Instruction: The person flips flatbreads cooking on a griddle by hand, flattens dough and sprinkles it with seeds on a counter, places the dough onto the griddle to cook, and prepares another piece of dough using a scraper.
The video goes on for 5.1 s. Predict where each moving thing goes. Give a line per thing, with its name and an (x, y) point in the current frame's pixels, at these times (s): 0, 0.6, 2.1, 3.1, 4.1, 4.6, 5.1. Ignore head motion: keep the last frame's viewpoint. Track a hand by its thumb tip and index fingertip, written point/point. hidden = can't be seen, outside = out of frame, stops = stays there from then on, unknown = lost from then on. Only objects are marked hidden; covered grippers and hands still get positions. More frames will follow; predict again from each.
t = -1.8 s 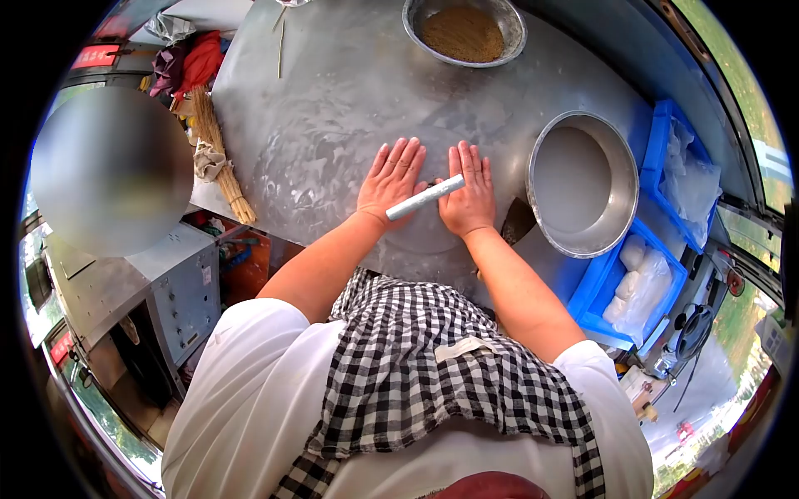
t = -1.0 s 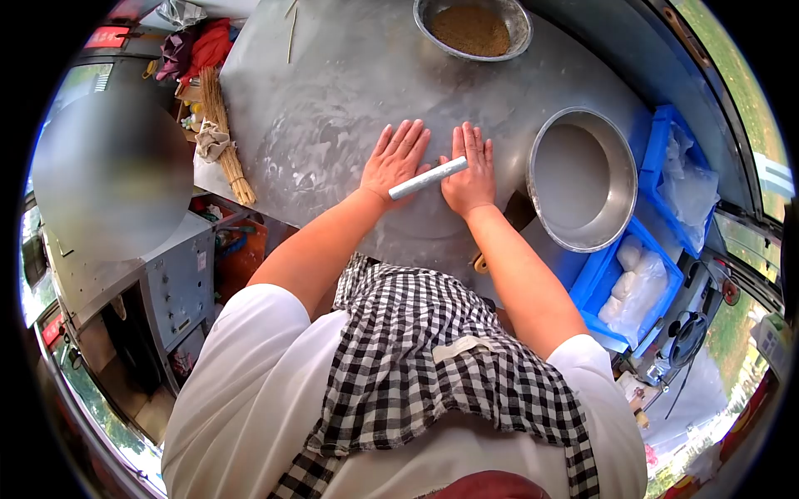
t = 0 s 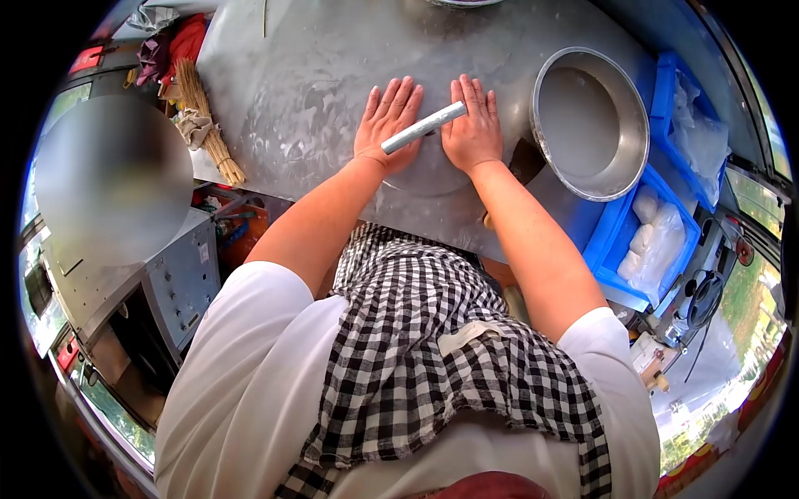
round metal dough press with bar handle: (428, 135) (429, 137) (427, 134) (300, 103) (429, 137) stops
left hand: (415, 123)/(418, 87) (416, 125)/(417, 87) (425, 133)/(431, 121) (282, 96)/(280, 85) (392, 96)/(396, 89) (420, 124)/(421, 88) unknown

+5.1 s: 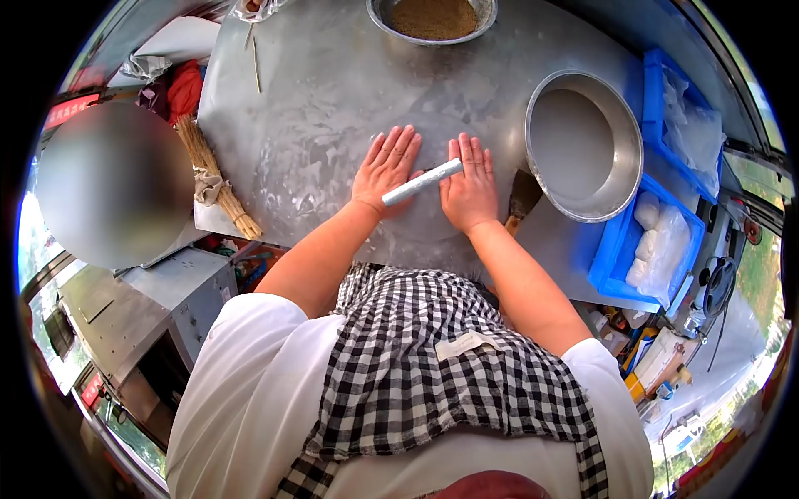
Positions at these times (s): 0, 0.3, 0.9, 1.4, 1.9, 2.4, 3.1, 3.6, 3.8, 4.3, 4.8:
round metal dough press with bar handle: (426, 182) (426, 182) (430, 173) (428, 177) (421, 173) (304, 128) (282, 147) stops
pale seeded flatbread dough: (425, 180) (425, 180) (425, 180) (425, 180) (425, 180) (425, 180) (421, 178) (417, 181) (418, 179) (414, 183) (364, 200)
right hand: (444, 176)/(455, 142) (445, 175)/(455, 142) (444, 172)/(454, 140) (464, 191)/(487, 162) (484, 174)/(503, 159) (475, 186)/(487, 171) (464, 180)/(470, 181) (452, 173)/(460, 175) (447, 179)/(457, 178) (443, 173)/(452, 175) (349, 252)/(361, 243)

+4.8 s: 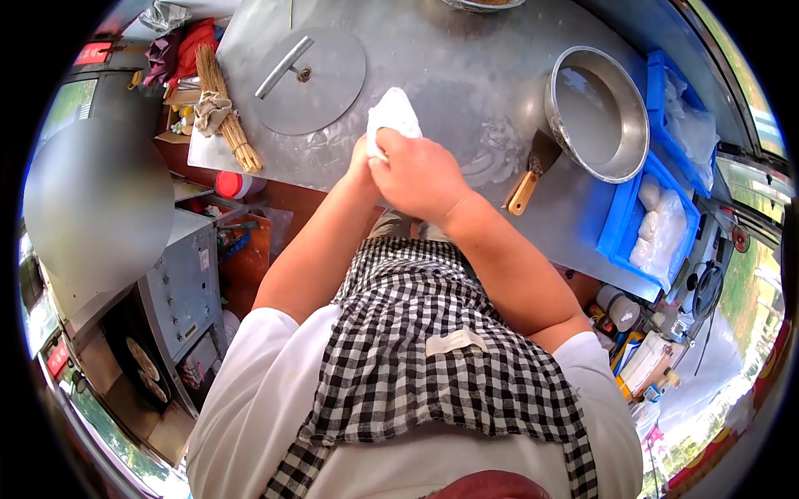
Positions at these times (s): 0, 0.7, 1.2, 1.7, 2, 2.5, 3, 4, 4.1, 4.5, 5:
pale seeded flatbread dough: (393, 121) (264, 232) (185, 317) (173, 381) (175, 394) (185, 423) (183, 436) (186, 430) (186, 429) (179, 416) (173, 420)
left hand: (396, 129)/(402, 121) (281, 215)/(281, 193) (172, 313)/(162, 304) (159, 375)/(149, 369) (162, 384)/(154, 383) (173, 417)/(168, 416) (172, 429)/(165, 429) (177, 423)/(170, 422) (177, 422)/(170, 421) (167, 408)/(161, 406) (166, 414)/(157, 410)
right hand: (377, 159)/(390, 155) (291, 322)/(286, 303) (221, 315)/(224, 308) (175, 321)/(178, 315) (157, 331)/(159, 331) (147, 386)/(147, 383) (149, 388)/(143, 382) (152, 383)/(153, 385) (149, 385)/(149, 387) (142, 396)/(139, 393) (145, 397)/(142, 395)

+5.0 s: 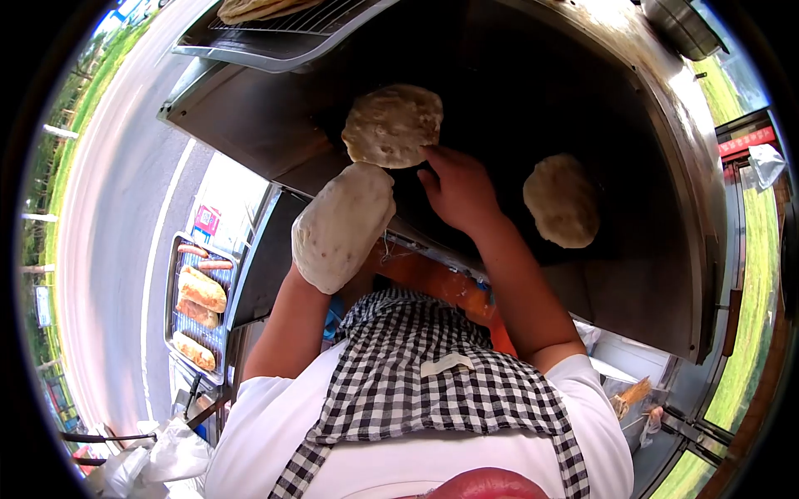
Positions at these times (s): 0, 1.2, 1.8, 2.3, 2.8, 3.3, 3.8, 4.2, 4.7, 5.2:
pale seeded flatbread dough: (341, 226) (483, 169) (498, 193) (495, 200) (509, 204) (516, 204) (527, 204) (536, 204) (544, 207) (555, 204)
left hand: (367, 222)/(381, 193) (501, 178)/(518, 161) (513, 239)/(528, 212) (522, 208)/(522, 168) (537, 214)/(550, 175) (547, 221)/(557, 181) (549, 243)/(566, 210) (530, 276)/(557, 243) (507, 220)/(516, 174) (514, 275)/(541, 236)
right hand: (423, 173)/(422, 150) (572, 254)/(576, 244) (565, 258)/(568, 249) (558, 261)/(558, 251) (557, 269)/(561, 259) (558, 267)/(562, 258) (560, 270)/(562, 260) (569, 265)/(571, 255) (532, 247)/(554, 226) (530, 264)/(552, 243)

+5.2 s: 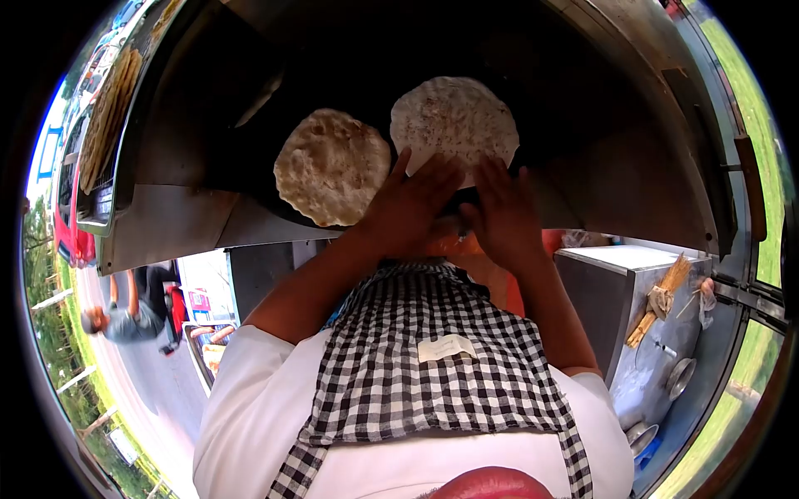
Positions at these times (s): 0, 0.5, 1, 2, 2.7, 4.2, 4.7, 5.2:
pale seeded flatbread dough: (454, 130) (455, 122) (479, 120) (483, 111) (468, 95) stops
browned blistered flatbread: (332, 167) (332, 167) (332, 167) (332, 167) (387, 180) (434, 171) (500, 131) (500, 131)
lightly browned flatbread: (260, 100) (260, 100) (260, 100) (260, 100) (260, 100) (260, 100) (240, 174) (246, 171)
left hand: (452, 226)/(461, 171) (495, 210)/(506, 155) (461, 130)/(437, 82) (476, 176)/(472, 129) (384, 173)/(371, 149) (416, 180)/(419, 157) (316, 160)/(305, 140) (318, 133)/(299, 113)
right hand: (466, 206)/(480, 171) (506, 195)/(514, 170) (516, 206)/(523, 186) (517, 197)/(520, 175) (441, 205)/(441, 190) (497, 208)/(498, 195) (483, 211)/(485, 198) (439, 218)/(440, 202)

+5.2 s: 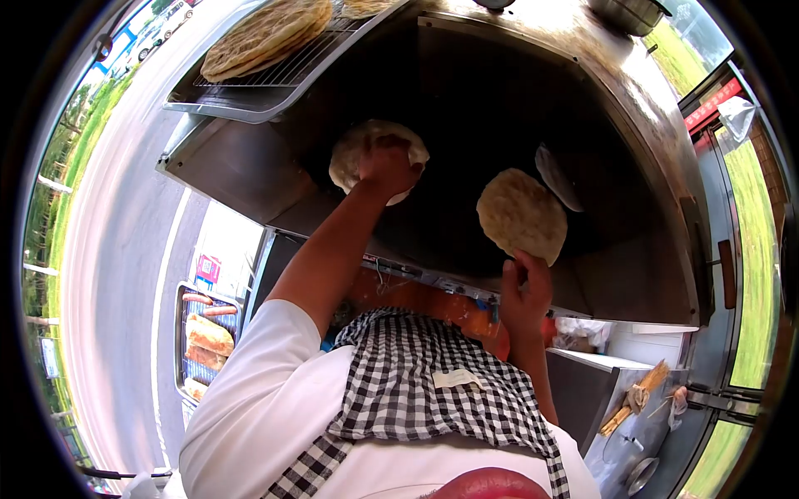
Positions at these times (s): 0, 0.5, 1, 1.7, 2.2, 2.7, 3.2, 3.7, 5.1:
pale seeded flatbread dough: (557, 178) (557, 178) (557, 178) (557, 178) (557, 178) (557, 178) (557, 178) (557, 178) (384, 154)
lightly browned flatbread: (377, 161) (386, 166) (405, 178) (412, 184) (489, 207) (476, 209) (500, 222) (511, 222) (529, 215)
left hand: (417, 166)/(406, 143) (436, 174)/(428, 163) (444, 166)/(441, 153) (448, 165)/(452, 156) (479, 172)/(500, 165) (496, 213)/(493, 190) (509, 249)/(528, 226) (502, 221)/(507, 203) (403, 178)/(397, 160)
right hand: (509, 264)/(515, 252) (515, 271)/(520, 260) (523, 264)/(527, 253) (544, 272)/(549, 262) (536, 270)/(541, 260) (540, 279)/(544, 270) (546, 285)/(550, 275) (545, 287)/(548, 275) (540, 271)/(543, 261)

